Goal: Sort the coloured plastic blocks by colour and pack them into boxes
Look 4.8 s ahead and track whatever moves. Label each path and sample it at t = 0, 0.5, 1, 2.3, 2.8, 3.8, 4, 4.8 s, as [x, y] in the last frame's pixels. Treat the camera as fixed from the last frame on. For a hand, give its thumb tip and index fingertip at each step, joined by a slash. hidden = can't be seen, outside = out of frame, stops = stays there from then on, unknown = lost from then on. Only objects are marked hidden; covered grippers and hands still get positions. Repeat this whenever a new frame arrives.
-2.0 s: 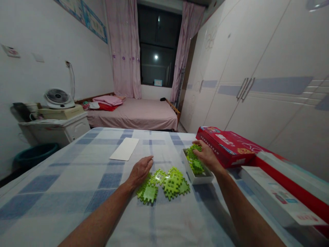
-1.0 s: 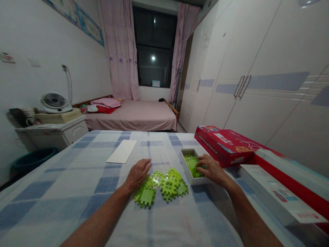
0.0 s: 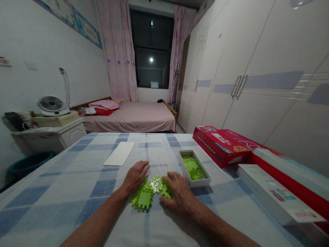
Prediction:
handful of green blocks: [169, 187] [169, 188] [173, 184] [187, 174] [194, 163] [192, 164] stops
green square block: hidden hidden hidden hidden [185, 184] [185, 184] [186, 183] [203, 170]
right hand: [161, 203]/[161, 178] [167, 195]/[160, 183] [168, 192]/[162, 185] [187, 181]/[180, 163] [191, 158]/[190, 150] [183, 190]/[182, 186] [186, 189]/[183, 190] [204, 170]/[202, 171]

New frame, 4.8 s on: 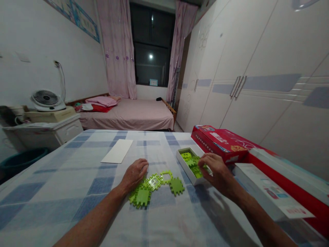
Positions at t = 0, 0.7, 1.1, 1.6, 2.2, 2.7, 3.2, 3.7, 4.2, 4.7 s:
pair of green blocks: [173, 183] [173, 183] [171, 184] [166, 178] [177, 168] [186, 161] [191, 160] [191, 160] [191, 160] hidden
handful of green blocks: [142, 196] [142, 196] [142, 196] [142, 196] [142, 196] [142, 196] [142, 196] [141, 195] [143, 192] [182, 161]
left hand: [148, 166]/[150, 166] [148, 166]/[150, 167] [148, 166]/[150, 167] [148, 166]/[150, 167] [148, 166]/[150, 167] [148, 166]/[150, 167] [146, 164]/[150, 165] [139, 159]/[143, 158] stops
right hand: [202, 169]/[200, 169] [206, 180]/[207, 179] [178, 195]/[174, 181] [168, 187]/[167, 172] [176, 174]/[176, 162] [179, 164]/[178, 155] [157, 193]/[154, 178] [134, 216]/[138, 180] [143, 203]/[143, 186] [182, 164]/[182, 167]

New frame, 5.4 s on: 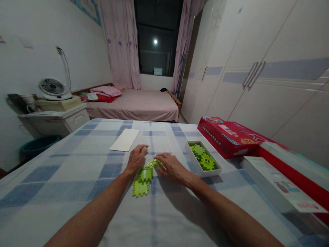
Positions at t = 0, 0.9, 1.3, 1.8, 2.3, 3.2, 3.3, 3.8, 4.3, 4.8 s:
open white cardboard box: [203, 160] [203, 160] [203, 160] [203, 160] [204, 160] [203, 160] [203, 160] [199, 163] [201, 172] [200, 170]
white lid with light bulb picture: [125, 140] [125, 140] [125, 140] [125, 140] [125, 140] [130, 138] [131, 138] [162, 129] [200, 159] [202, 161]
handful of green blocks: [145, 176] [136, 187] [148, 165] [206, 154] [216, 161] stops
left hand: [146, 147]/[149, 147] [145, 146]/[149, 146] [145, 146]/[150, 147] [146, 147]/[149, 147] [142, 146]/[143, 143] unknown
right hand: [160, 167]/[155, 160] [139, 202]/[137, 175] [154, 169]/[149, 163] [207, 149]/[204, 148] [213, 154]/[209, 152] [211, 155]/[206, 153] [211, 156]/[206, 154] [209, 158]/[202, 156] [208, 153]/[202, 149] [208, 154]/[203, 149]

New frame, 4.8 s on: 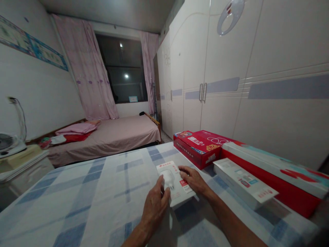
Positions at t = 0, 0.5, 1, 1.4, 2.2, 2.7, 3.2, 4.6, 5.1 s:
open white cardboard box: [177, 194] [177, 194] [173, 188] stops
white lid with light bulb picture: [175, 183] [174, 183] [146, 174] stops
handful of green blocks: [175, 184] [175, 184] [175, 184] [172, 186] [169, 186] stops
left hand: [166, 188]/[164, 176] [164, 184]/[158, 173] [140, 178]/[131, 173] stops
right hand: [181, 173]/[177, 168] [178, 173]/[175, 167] [179, 169]/[176, 165] [170, 177]/[169, 170] [171, 177]/[169, 175] [172, 172]/[174, 174] [171, 174]/[171, 173] [169, 176]/[168, 176] [175, 186]/[175, 183]

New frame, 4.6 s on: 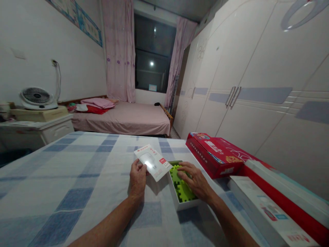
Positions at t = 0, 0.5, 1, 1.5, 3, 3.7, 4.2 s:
white lid with light bulb picture: [153, 163] [153, 162] [153, 162] [153, 162] [153, 162] [179, 178] [182, 182]
left hand: [145, 165]/[140, 159] [146, 165]/[141, 158] [146, 165]/[141, 158] [146, 165]/[140, 158] [145, 164]/[140, 159] [169, 175]/[162, 166] [174, 183]/[177, 179]
right hand: [180, 173]/[178, 173] [184, 185]/[184, 183] [187, 191]/[184, 181] [187, 185]/[185, 184] [188, 179]/[187, 178] [192, 174]/[190, 170] [190, 180]/[186, 171]

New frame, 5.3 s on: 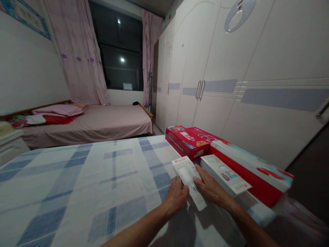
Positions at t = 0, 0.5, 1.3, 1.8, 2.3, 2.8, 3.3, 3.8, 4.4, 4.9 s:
open white cardboard box: [189, 189] [202, 186] [206, 185] [207, 184] [210, 182] [212, 184] [209, 192] stops
white lid with light bulb picture: [189, 180] [200, 176] [206, 175] [207, 174] [211, 175] [214, 177] [211, 182] stops
left hand: [187, 186]/[190, 184] [190, 189]/[193, 178] [153, 191]/[155, 182] stops
right hand: [195, 177]/[193, 165] [194, 180]/[198, 168] [198, 174]/[197, 164] [193, 174]/[193, 162] [180, 164]/[180, 162] [184, 167]/[183, 161] [238, 194]/[245, 187] [239, 195]/[242, 194] [234, 196]/[240, 192] [236, 195]/[240, 193]

